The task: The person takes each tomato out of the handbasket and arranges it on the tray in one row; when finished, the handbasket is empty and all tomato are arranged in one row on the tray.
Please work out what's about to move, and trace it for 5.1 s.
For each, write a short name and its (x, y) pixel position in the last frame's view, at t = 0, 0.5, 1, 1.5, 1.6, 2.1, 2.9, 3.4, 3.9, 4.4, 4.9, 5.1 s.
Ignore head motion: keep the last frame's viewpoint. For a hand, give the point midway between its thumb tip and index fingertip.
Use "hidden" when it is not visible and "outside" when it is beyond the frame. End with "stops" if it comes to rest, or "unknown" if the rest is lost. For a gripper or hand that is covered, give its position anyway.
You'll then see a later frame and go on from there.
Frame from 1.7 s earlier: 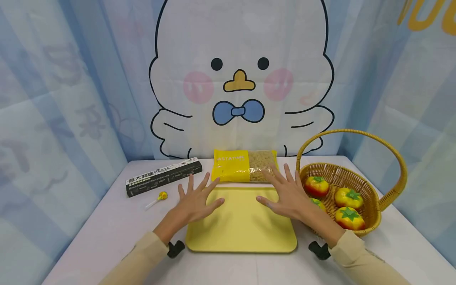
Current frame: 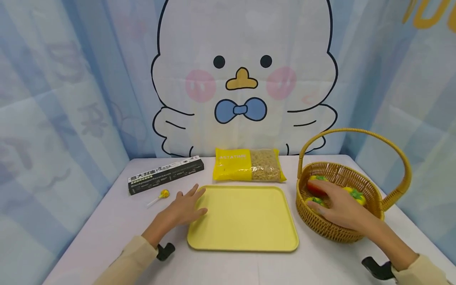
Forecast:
yellow-red toy tomato: (315, 205) (315, 205) (315, 205) (315, 208) (315, 208) (315, 207) (320, 197) (316, 193) (308, 189) (294, 187) (278, 189) (274, 189)
left hand: (207, 198) (203, 201) (200, 202) (199, 204) stops
right hand: (307, 192) (311, 203) (314, 207) (315, 208) (315, 209) (316, 207) (315, 196) (312, 192) (305, 188) (292, 186) (276, 188) (273, 188)

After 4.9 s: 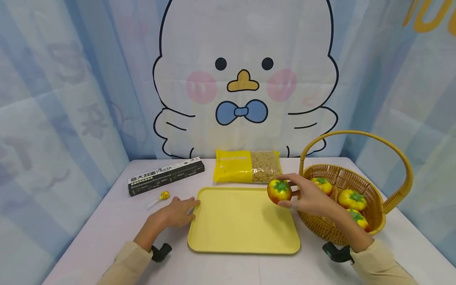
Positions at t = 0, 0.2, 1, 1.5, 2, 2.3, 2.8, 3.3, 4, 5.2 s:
yellow-red toy tomato: (279, 191) (276, 191) (261, 190) (253, 190) (243, 188) (240, 188) (232, 189) (226, 191) (215, 191) (207, 190)
right hand: (278, 190) (274, 189) (259, 189) (252, 189) (242, 188) (239, 188) (232, 189) (226, 190) (214, 191) (206, 189)

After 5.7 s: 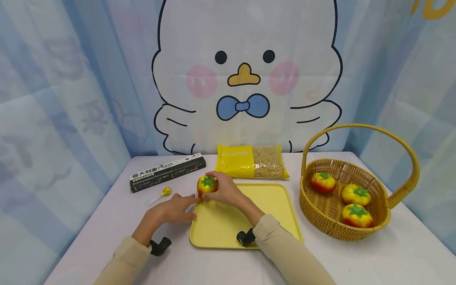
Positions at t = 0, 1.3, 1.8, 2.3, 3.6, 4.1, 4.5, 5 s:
right hand: (206, 184) (214, 183) (227, 180) (248, 181) (313, 191) (335, 199) (342, 206) (347, 211)

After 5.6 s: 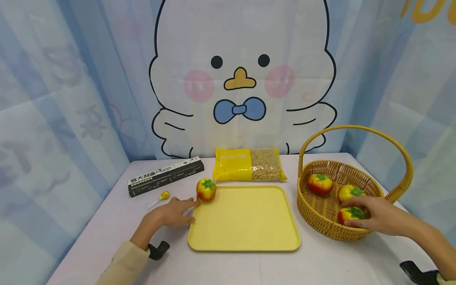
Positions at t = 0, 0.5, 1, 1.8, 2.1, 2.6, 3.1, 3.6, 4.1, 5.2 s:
yellow-red toy tomato: (352, 217) (352, 216) (348, 213) (335, 204) (331, 199) (324, 191) (312, 186) (301, 184) (287, 183) (261, 187)
right hand: (343, 215) (342, 214) (339, 209) (325, 200) (321, 195) (314, 187) (304, 181) (293, 178) (280, 178) (254, 183)

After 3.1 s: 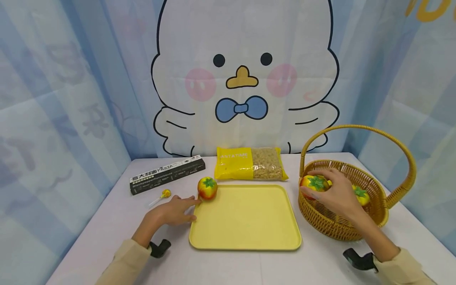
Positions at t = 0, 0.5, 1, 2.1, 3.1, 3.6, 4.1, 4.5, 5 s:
yellow-red toy tomato: (313, 186) (302, 184) (289, 182) (262, 187) (239, 187) (231, 187) stops
right hand: (306, 181) (295, 178) (282, 177) (256, 182) (234, 183) (225, 183) (223, 183) stops

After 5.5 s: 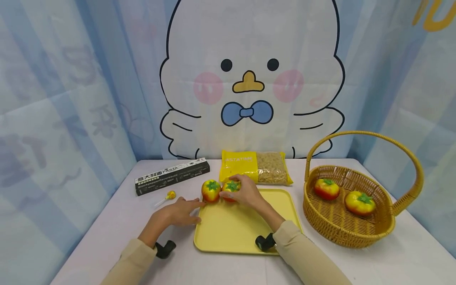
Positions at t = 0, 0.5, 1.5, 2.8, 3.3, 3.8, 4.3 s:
right hand: (227, 185) (244, 182) (297, 185) (350, 193) (354, 195) stops

